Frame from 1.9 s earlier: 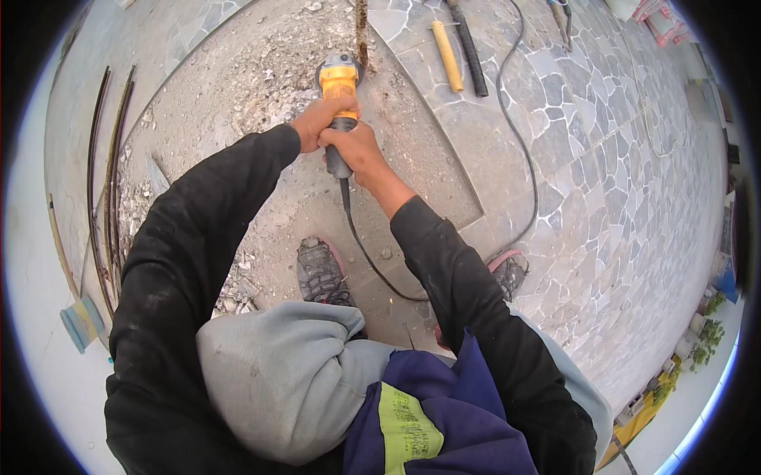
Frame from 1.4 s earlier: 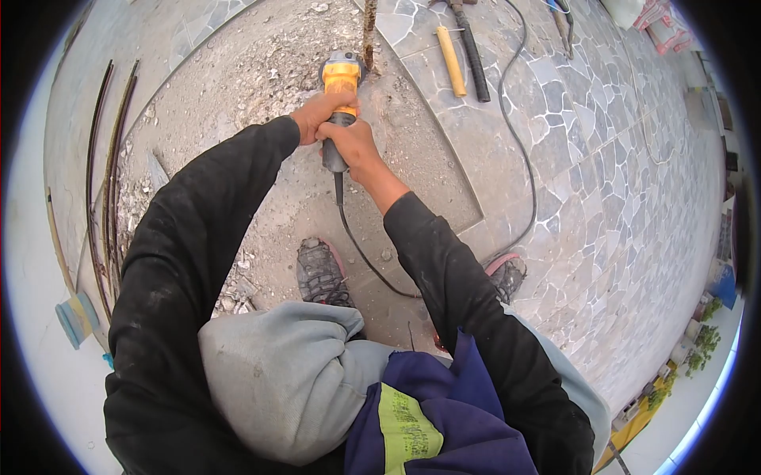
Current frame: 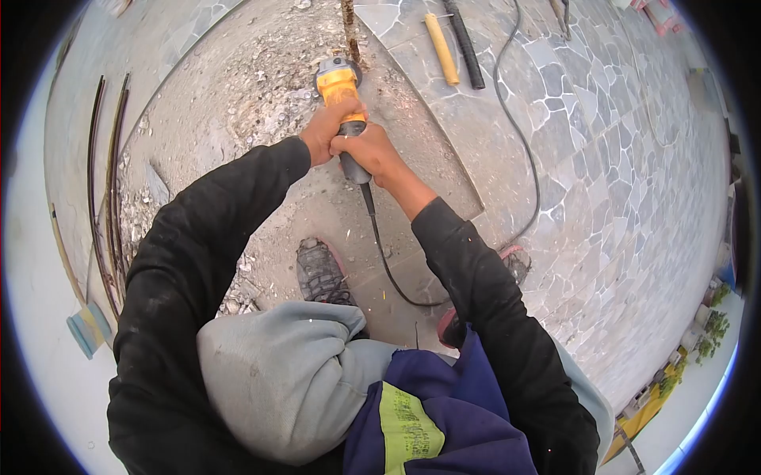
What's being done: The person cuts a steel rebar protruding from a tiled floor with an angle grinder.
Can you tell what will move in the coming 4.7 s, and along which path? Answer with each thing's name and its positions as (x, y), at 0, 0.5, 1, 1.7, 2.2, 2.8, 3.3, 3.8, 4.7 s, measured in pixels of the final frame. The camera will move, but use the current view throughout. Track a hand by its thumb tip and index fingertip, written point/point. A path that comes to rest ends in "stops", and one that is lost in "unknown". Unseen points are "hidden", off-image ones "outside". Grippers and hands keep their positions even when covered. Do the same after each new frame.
yellow and black corded angle grinder: (346, 116) (352, 119) (359, 121) (360, 122) (362, 120) (346, 119) (344, 117) (341, 114) (356, 118)
left hand: (360, 103)/(362, 108) (366, 106)/(367, 111) (374, 110)/(375, 114) (377, 110)/(378, 114) (380, 109)/(381, 113) (363, 109)/(364, 111) (358, 106)/(360, 111) (356, 103)/(358, 108) (371, 107)/(372, 112)

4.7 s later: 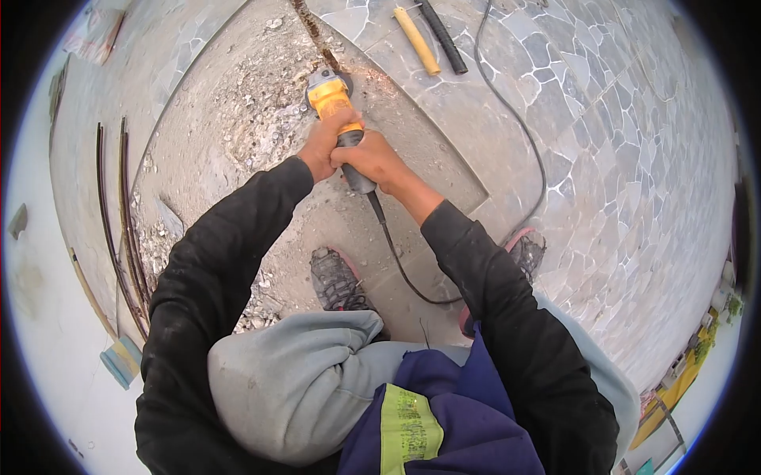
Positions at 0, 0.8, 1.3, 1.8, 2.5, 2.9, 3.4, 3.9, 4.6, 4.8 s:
yellow and black corded angle grinder: (341, 126) (338, 125) (337, 125) (335, 125) (320, 116) (321, 119) (320, 123) (322, 120) (316, 121) (315, 119)
left hand: (355, 113)/(357, 117) (351, 109)/(353, 113) (351, 110)/(353, 115) (348, 108)/(351, 114) (331, 104)/(333, 107) (334, 110)/(336, 112) (335, 112)/(336, 115) (336, 110)/(337, 114) (329, 109)/(332, 113) (329, 107)/(331, 111)
right hand: (336, 159)/(340, 154) (331, 157)/(339, 151) (333, 157)/(339, 151) (331, 156)/(334, 150) (310, 146)/(316, 140) (312, 153)/(317, 145) (310, 152)/(315, 147) (312, 152)/(317, 147) (305, 152)/(311, 147) (304, 148)/(309, 142)

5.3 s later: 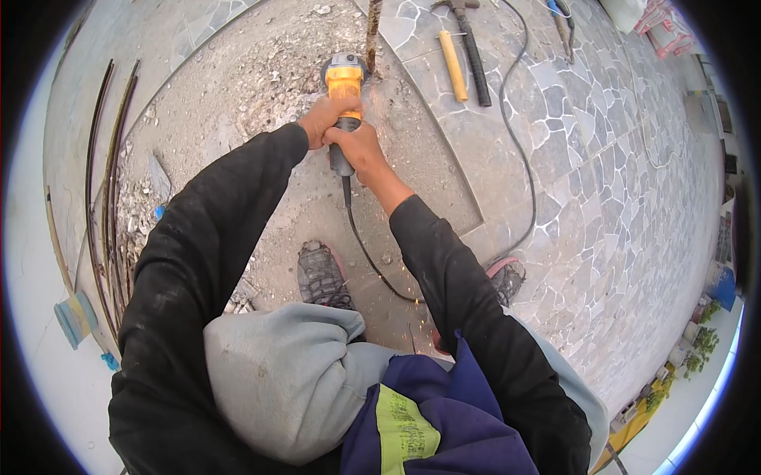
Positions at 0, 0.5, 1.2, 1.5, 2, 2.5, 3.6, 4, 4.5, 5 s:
yellow and black corded angle grinder: (344, 110) (346, 116) (345, 113) (348, 116) (350, 113) (351, 113) (351, 116) (358, 113) (376, 127) (403, 114)
left hand: (360, 103)/(360, 108) (362, 109)/(361, 112) (360, 106)/(361, 112) (364, 110)/(363, 114) (366, 106)/(366, 112) (365, 106)/(366, 111) (369, 108)/(368, 112) (362, 85)/(369, 94) (391, 99)/(390, 109) (412, 93)/(408, 97)
right hand: (327, 136)/(331, 132) (329, 142)/(334, 139) (328, 141)/(334, 134) (332, 142)/(337, 139) (337, 140)/(342, 137) (337, 140)/(342, 136) (344, 145)/(349, 139) (361, 147)/(375, 139) (383, 171)/(380, 154) (419, 143)/(405, 119)

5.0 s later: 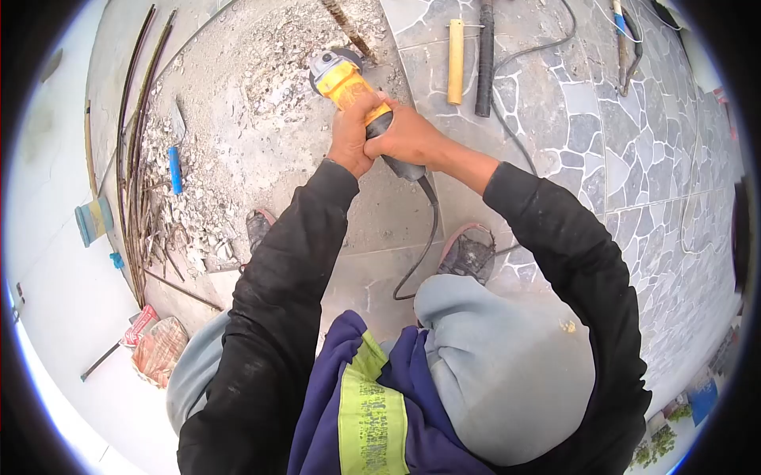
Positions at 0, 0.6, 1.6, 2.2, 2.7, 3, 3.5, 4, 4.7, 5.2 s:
yellow and black corded angle grinder: (366, 112) (380, 112) (377, 108) (382, 108) (381, 108) (378, 106) (384, 106) stops
left hand: (377, 91)/(379, 93) (384, 93)/(388, 94) (382, 89)/(385, 89) (389, 89)/(391, 91) (389, 89)/(392, 91) (385, 86)/(392, 88) (390, 86)/(398, 90) stops
right hand: (368, 148)/(377, 114) (377, 145)/(388, 135) (377, 141)/(390, 132) (383, 143)/(395, 134) (382, 141)/(393, 134) (381, 137)/(391, 131) (388, 137)/(395, 130) stops

